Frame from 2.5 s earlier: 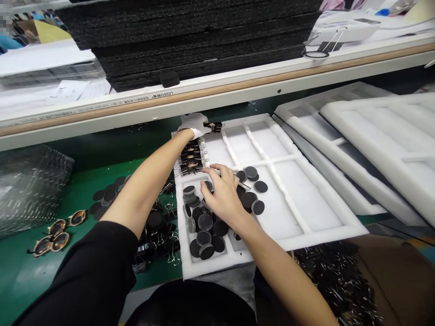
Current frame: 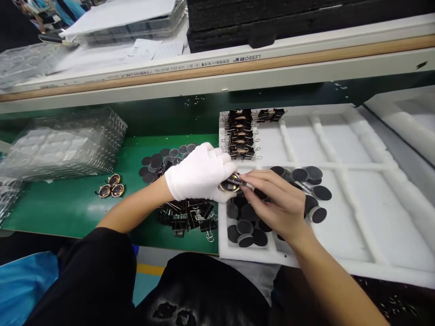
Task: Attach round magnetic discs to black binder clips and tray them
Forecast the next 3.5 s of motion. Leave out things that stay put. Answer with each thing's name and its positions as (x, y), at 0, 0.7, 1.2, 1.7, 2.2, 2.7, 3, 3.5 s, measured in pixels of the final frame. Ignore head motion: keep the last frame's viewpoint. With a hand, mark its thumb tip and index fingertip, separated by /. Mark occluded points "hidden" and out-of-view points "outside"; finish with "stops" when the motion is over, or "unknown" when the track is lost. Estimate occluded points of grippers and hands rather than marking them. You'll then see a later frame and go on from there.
round gold watch case: (228, 185) (240, 175) (246, 175) (239, 190) (233, 215) (245, 174) (244, 184) (250, 175)
round black disc: (236, 180) (244, 174) (251, 175) (241, 194) (234, 218) (249, 175) (244, 186) (245, 177)
black binder clip: hidden hidden hidden (236, 178) (224, 204) (228, 178) (228, 189) (229, 179)
left hand: (234, 188)/(225, 172) (222, 170)/(219, 154) (213, 188)/(203, 184) (232, 187)/(211, 188) (222, 215)/(196, 199) (219, 186)/(194, 186) (218, 197)/(194, 196) (219, 188)/(196, 187)
right hand: (247, 188)/(237, 178) (244, 176)/(242, 168) (248, 172)/(246, 170) (236, 199)/(235, 191) (229, 219)/(223, 217) (248, 174)/(245, 171) (237, 186)/(233, 181) (237, 193)/(234, 173)

